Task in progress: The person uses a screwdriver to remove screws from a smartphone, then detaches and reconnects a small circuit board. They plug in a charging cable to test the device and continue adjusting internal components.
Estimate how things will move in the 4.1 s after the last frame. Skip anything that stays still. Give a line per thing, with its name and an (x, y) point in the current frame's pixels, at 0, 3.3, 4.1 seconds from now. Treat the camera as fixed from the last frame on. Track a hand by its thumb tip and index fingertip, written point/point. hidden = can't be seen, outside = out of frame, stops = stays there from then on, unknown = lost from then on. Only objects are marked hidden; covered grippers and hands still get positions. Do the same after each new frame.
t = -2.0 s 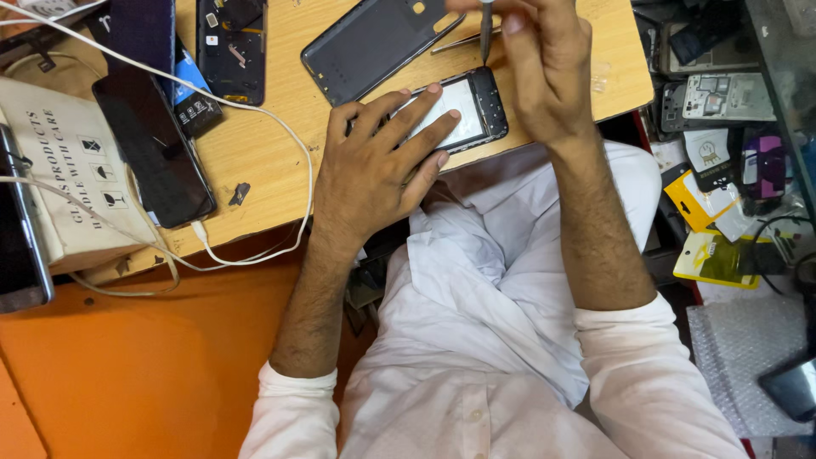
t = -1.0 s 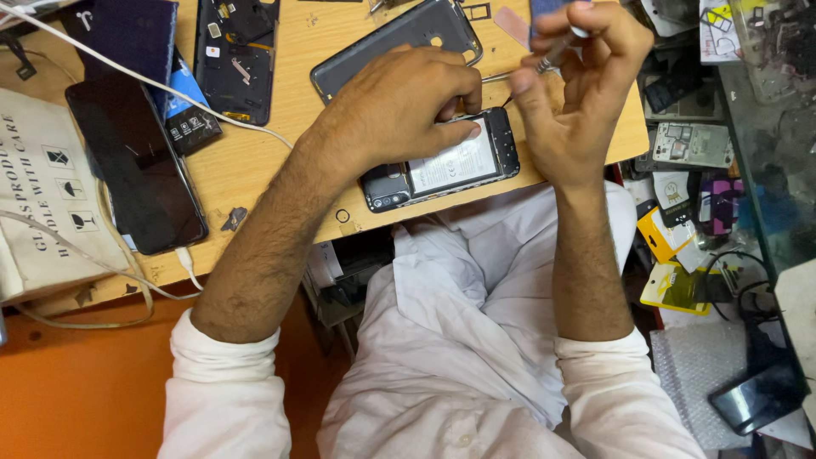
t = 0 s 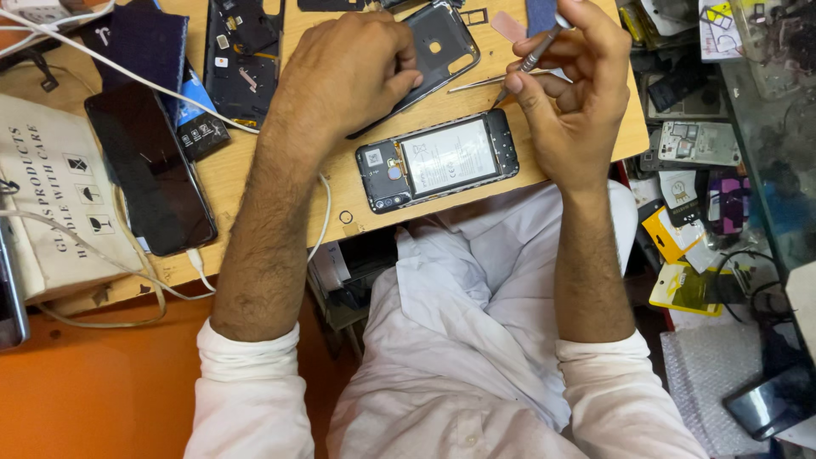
silver precision screwdriver: (532, 59) (503, 71) (536, 59)
right hand: (506, 71)/(566, 13) (495, 78)/(515, 27) (536, 55)/outside

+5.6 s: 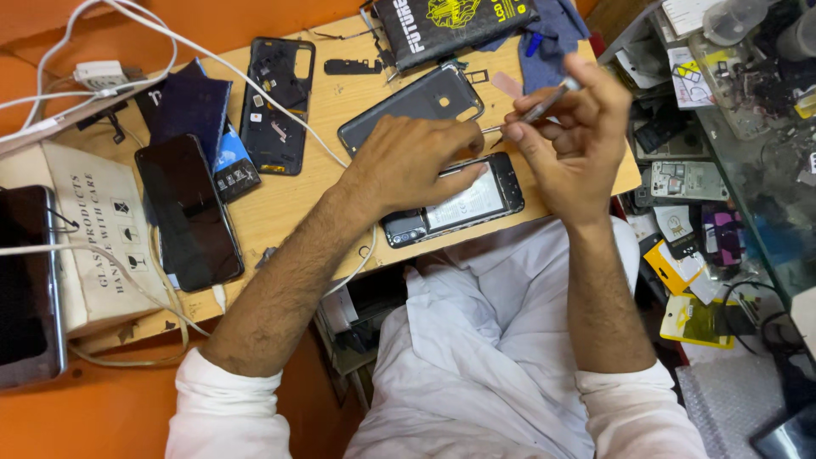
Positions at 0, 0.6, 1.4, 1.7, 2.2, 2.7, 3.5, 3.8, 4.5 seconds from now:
silver precision screwdriver: (538, 110) (529, 113) (507, 128) (515, 127) (551, 135) (531, 147) (511, 154) (520, 161) (528, 157)
left hand: (481, 172)/(465, 152) (469, 171)/(458, 160) (469, 171)/(457, 160) (470, 173)/(459, 159) (437, 142)/(432, 139) (422, 142)/(410, 125) (466, 189)/(448, 159) (469, 189)/(450, 162) (472, 192)/(455, 166)
right hand: (506, 125)/(563, 64) (507, 129)/(566, 76) (500, 136)/(524, 95) (504, 143)/(550, 95) (532, 146)/(598, 99) (515, 162)/(558, 116) (512, 159)/(526, 130) (516, 156)/(532, 131) (517, 162)/(537, 129)

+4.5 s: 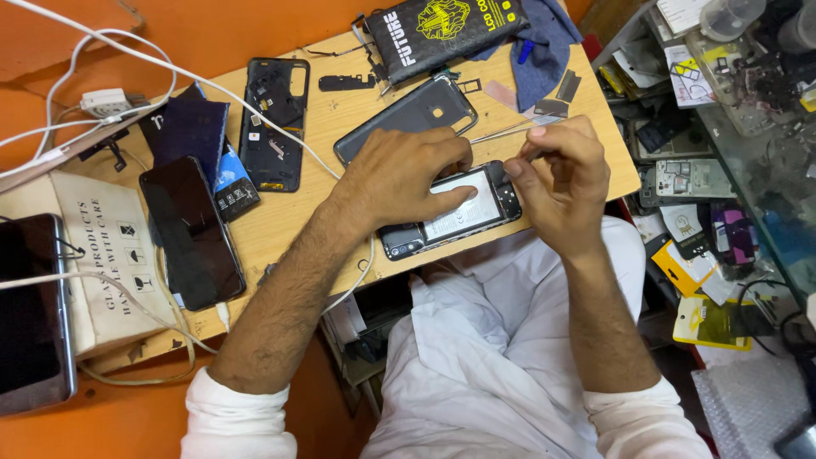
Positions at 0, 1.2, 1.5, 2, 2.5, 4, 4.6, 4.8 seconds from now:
silver precision screwdriver: (523, 159) (541, 151) (525, 172) (525, 168) (526, 154) (548, 140) stops
left hand: (468, 195)/(451, 170) (440, 161)/(435, 146) (470, 213)/(469, 179) (472, 221)/(469, 177) (467, 226)/(468, 168) (474, 186)/(466, 170) (481, 192)/(473, 170) (486, 191)/(477, 173)
right hand: (513, 164)/(531, 131) (521, 168)/(568, 123) (513, 181)/(541, 153) (522, 168)/(540, 149) (527, 150)/(545, 129) (524, 153)/(586, 108) (526, 152)/(592, 101) (523, 152)/(599, 104)

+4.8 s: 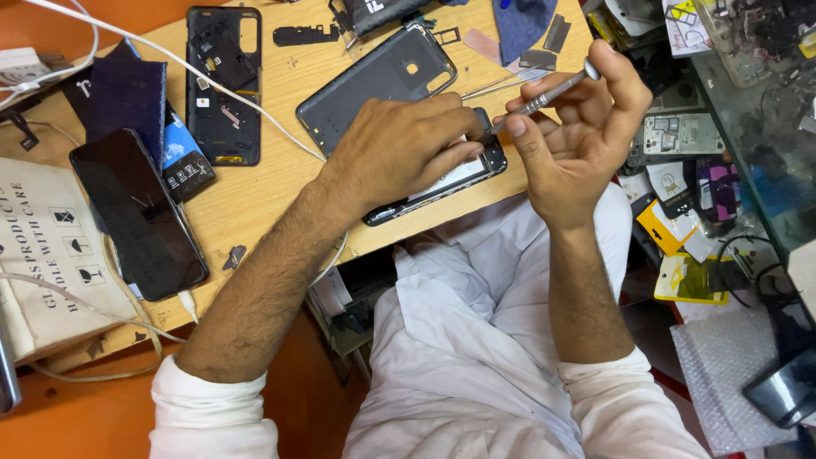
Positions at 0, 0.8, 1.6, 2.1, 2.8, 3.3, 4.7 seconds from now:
silver precision screwdriver: (543, 99) (515, 145) (534, 116) (541, 115) (569, 124) (558, 126) (526, 162)
left hand: (481, 159)/(470, 138) (455, 155)/(447, 121) (471, 164)/(467, 125) (477, 166)/(477, 112) (488, 183)/(477, 153) (416, 92)/(406, 81) (474, 182)/(472, 144)
right hand: (521, 114)/(609, 55) (513, 156)/(550, 118) (548, 116)/(527, 111) (559, 110)/(551, 109) (546, 133)/(620, 85) (544, 131)/(607, 88) (522, 161)/(539, 135)

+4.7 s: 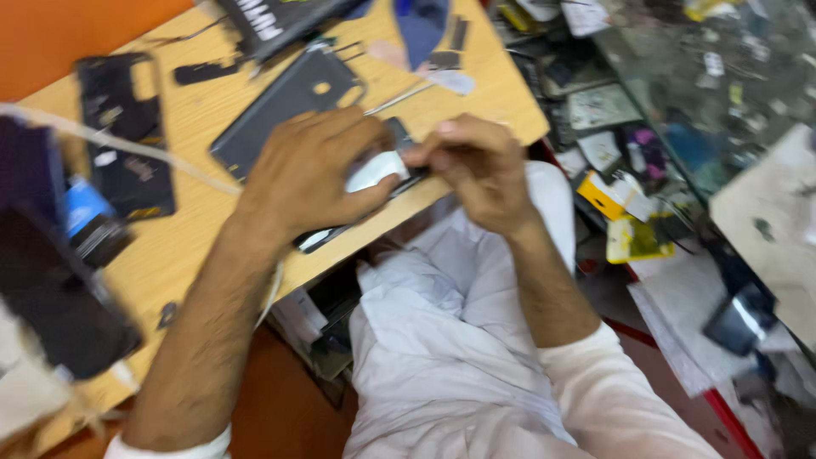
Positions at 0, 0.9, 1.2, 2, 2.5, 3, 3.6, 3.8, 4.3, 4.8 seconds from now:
silver precision screwdriver: (431, 153) (438, 136) (439, 127) (440, 125) (438, 128) (449, 98) (462, 115) (467, 115) (462, 120) (461, 122)
left hand: (391, 181)/(379, 142) (399, 172)/(389, 139) (389, 175)/(378, 134) (387, 174)/(374, 135) (380, 177)/(370, 138) (392, 168)/(377, 149) (382, 163)/(372, 151) stops
right hand: (429, 152)/(433, 125) (421, 149)/(437, 114) (427, 138)/(443, 99) (431, 131)/(451, 95) (433, 141)/(459, 93) (433, 112)/(500, 56) (448, 122)/(500, 65) (451, 121)/(507, 64) (449, 127)/(498, 73) (447, 130)/(495, 78)

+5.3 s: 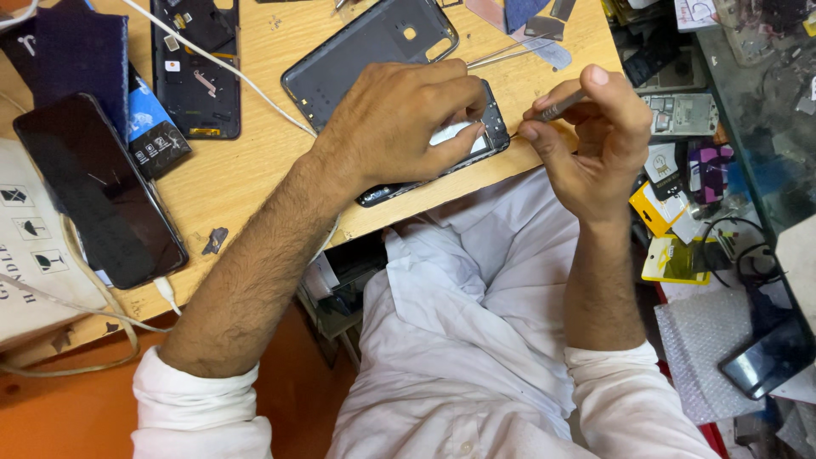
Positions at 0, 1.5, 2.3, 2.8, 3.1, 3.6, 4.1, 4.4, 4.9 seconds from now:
silver precision screwdriver: (556, 110) (627, 22) (612, 26) (560, 26) (534, 32) (521, 30) (517, 32) (522, 31) (566, 17)
left hand: (474, 131)/(463, 118) (513, 141)/(500, 131) (437, 20)/(408, 4) (363, 25)/(341, 7) (426, 70)/(412, 50) (455, 112)/(448, 78) (459, 116)/(461, 82) (459, 118)/(462, 81) (475, 112)/(468, 71)
right hand: (525, 126)/(590, 71) (599, 31)/outside (580, 37)/outside (528, 42)/outside (514, 50)/outside (538, 11)/outside (536, 11)/outside (531, 19)/outside (532, 22)/outside

